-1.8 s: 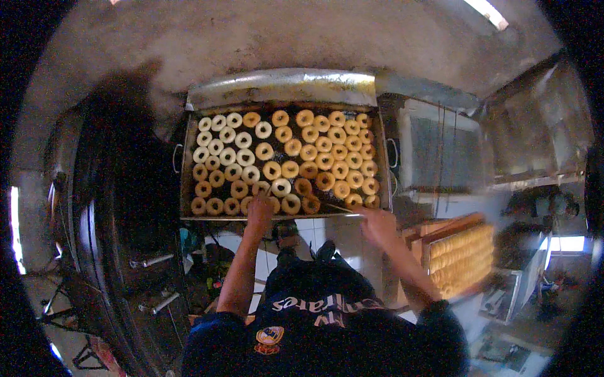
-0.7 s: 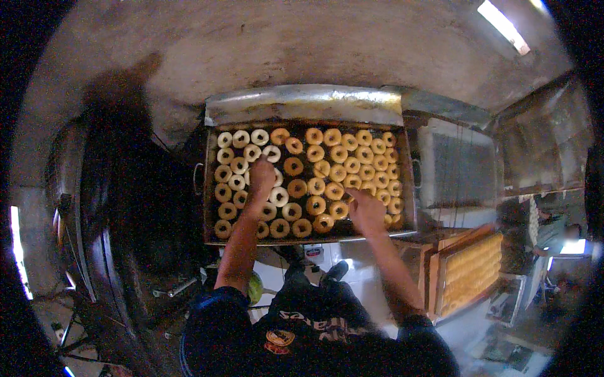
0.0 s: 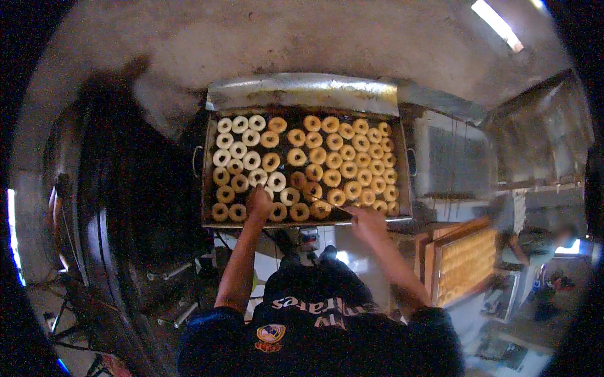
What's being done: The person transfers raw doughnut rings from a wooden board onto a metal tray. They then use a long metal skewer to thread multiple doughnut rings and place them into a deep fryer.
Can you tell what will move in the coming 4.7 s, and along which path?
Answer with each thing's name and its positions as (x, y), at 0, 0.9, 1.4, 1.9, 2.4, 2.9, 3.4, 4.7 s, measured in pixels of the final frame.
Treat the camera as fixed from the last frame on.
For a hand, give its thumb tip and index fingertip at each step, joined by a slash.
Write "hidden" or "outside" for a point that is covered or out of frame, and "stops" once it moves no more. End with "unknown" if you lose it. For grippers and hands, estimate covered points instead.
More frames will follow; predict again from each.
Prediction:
short wooden turning stick: (265, 184) (238, 199) (224, 136) (227, 148) (243, 161) (252, 185) (257, 202) (230, 171)
short wooden turning stick: (332, 205) (333, 214) (283, 147) (264, 143) (301, 182) (311, 201) (328, 218) (284, 187)
left hand: (267, 189)/(261, 184) (243, 204)/(242, 200) (226, 139)/(225, 141) (224, 160)/(222, 157) (244, 168)/(240, 162) (252, 194)/(248, 192) (258, 215)/(255, 212) (229, 179)/(226, 173)
right hand: (355, 217)/(349, 207) (359, 226)/(352, 213) (300, 163)/(293, 151) (278, 158)/(274, 146) (321, 202)/(317, 191) (335, 220)/(329, 210) (351, 227)/(343, 219) (306, 198)/(300, 189)

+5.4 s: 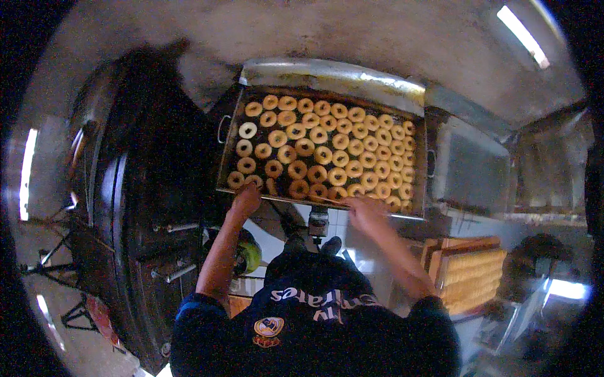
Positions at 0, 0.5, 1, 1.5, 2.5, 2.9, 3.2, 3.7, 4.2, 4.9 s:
short wooden turning stick: (259, 186) (239, 137) (242, 167) (240, 188) (238, 353) (238, 333) (239, 313) (332, 245) (360, 206) (390, 190)
short wooden turning stick: (329, 200) (296, 146) (310, 178) (311, 182) (266, 340) hidden hidden hidden hidden hidden
long metal doughnut skewer: hidden hidden hidden hidden hidden (486, 212) (486, 212) (484, 192) (487, 192) (446, 238)
left hand: (254, 191)/(252, 186) (238, 144)/(235, 144) (244, 175)/(240, 173) (240, 197)/(239, 196) (254, 351)/(246, 349) (222, 340)/(212, 337) (248, 316)/(239, 310) (329, 262)/(328, 257) (358, 212)/(356, 209) (387, 185)/(383, 182)
right hand: (352, 209)/(345, 200) (312, 160)/(309, 151) (327, 186)/(323, 178) (333, 193)/(326, 183) (254, 316)/(253, 316) (232, 302)/(232, 298) (298, 278)/(298, 274) (452, 222)/(462, 221) (463, 223)/(469, 224) (448, 294)/(448, 281)

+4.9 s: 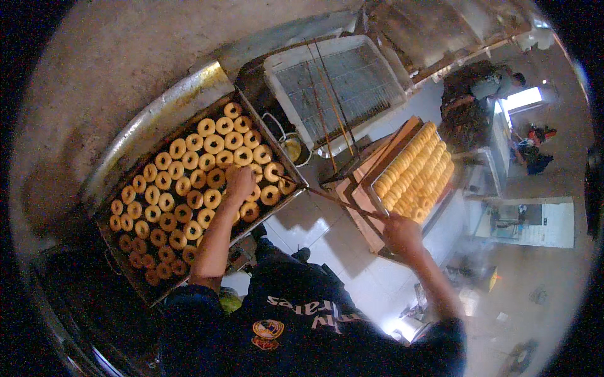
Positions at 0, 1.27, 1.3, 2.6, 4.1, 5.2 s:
short wooden turning stick: (261, 175) (226, 134) (227, 136) (230, 161) (196, 172) (164, 152)
long metal doughnut skewer: (335, 200) (290, 179) (291, 180) (288, 189) (282, 184) (226, 160)
left hand: (253, 175)/(249, 174) (220, 132)/(219, 131) (221, 136)/(219, 134) (221, 157)/(216, 158) (192, 177)/(190, 178) (157, 156)/(156, 157)
right hand: (390, 232)/(381, 219) (332, 223)/(330, 214) (334, 226)/(331, 218) (341, 225)/(334, 213) (347, 203)/(344, 192) (298, 180)/(293, 172)

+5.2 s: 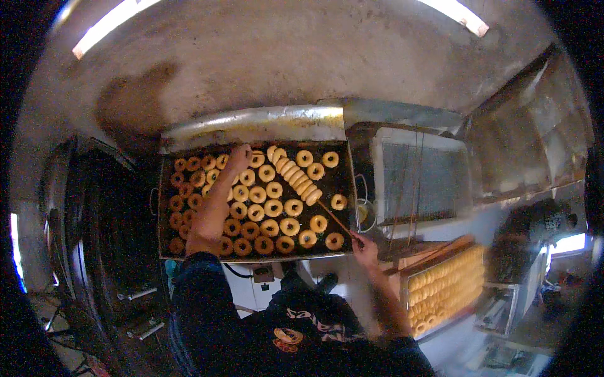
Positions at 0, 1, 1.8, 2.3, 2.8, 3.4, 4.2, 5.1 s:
short wooden turning stick: (258, 153) (266, 181) (232, 159) (257, 191) (264, 203) (253, 176) (215, 178) (250, 190)
long metal doughnut skewer: (310, 193) (329, 228) (288, 198) (312, 218) (330, 236) (311, 211) (297, 206) (304, 219)
left hand: (250, 152)/(249, 151) (258, 185)/(257, 180) (232, 158)/(230, 156) (250, 188)/(248, 187) (259, 199)/(257, 195) (247, 177)/(245, 176) (204, 183)/(200, 177) (245, 189)/(241, 191)
right hand: (354, 241)/(354, 232) (365, 256)/(367, 248) (345, 240)/(345, 232) (365, 250)/(366, 247) (383, 262)/(384, 255) (364, 245)/(365, 240) (350, 237)/(351, 234) (354, 249)/(357, 243)

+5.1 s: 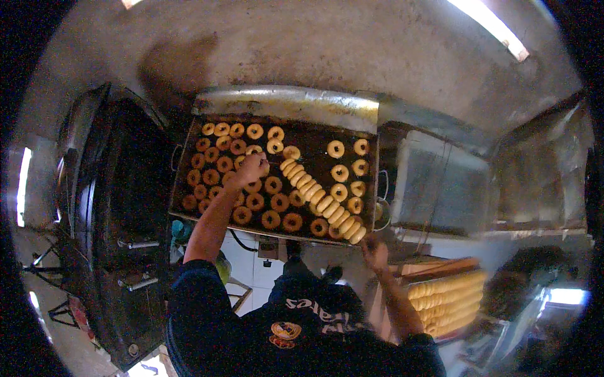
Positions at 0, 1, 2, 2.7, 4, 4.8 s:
short wooden turning stick: (273, 163) (265, 144) (281, 124) hidden (344, 214) (340, 171)
long metal doughnut skewer: (322, 201) (309, 182) (329, 187) (477, 215) (465, 205) (465, 205)
long metal doughnut skewer: (430, 186) (430, 186) (430, 186) (430, 186) (379, 283) (359, 254)
left hand: (268, 160)/(264, 161) (258, 142)/(257, 141) (266, 129)/(263, 126) (312, 189)/(319, 176) (339, 208)/(335, 206) (337, 163)/(336, 160)
right hand: (364, 242)/(367, 237) (352, 231)/(357, 225) (344, 239)/(345, 240) (447, 241)/(450, 243) (391, 330)/(391, 322) (364, 309)/(365, 300)

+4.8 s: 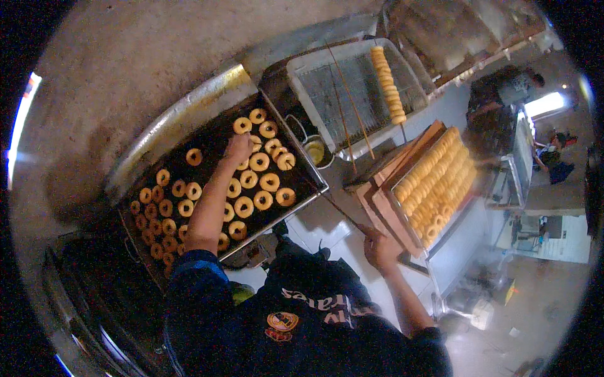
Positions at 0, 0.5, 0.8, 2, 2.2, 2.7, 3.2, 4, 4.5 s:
short wooden turning stick: (259, 144) (257, 128) (239, 117) (241, 151) (222, 141) (203, 145) (243, 185) (209, 162) (184, 170)
long metal doughnut skewer: (327, 198) (308, 179) (297, 166) (298, 174) (286, 170) (271, 160) (321, 190) (272, 174) (253, 168)
left hand: (251, 140)/(249, 138) (251, 126)/(250, 125) (233, 115)/(230, 113) (235, 152)/(232, 151) (216, 144)/(211, 143) (195, 147)/(193, 147) (237, 191)/(233, 189) (204, 174)/(201, 178) (176, 177)/(174, 175)
right hand: (371, 240)/(365, 231) (349, 227)/(345, 215) (340, 214)/(333, 200) (350, 207)/(343, 196) (340, 200)/(334, 189) (336, 191)/(331, 180) (392, 194)/(384, 188) (333, 190)/(326, 181) (330, 182)/(324, 177)

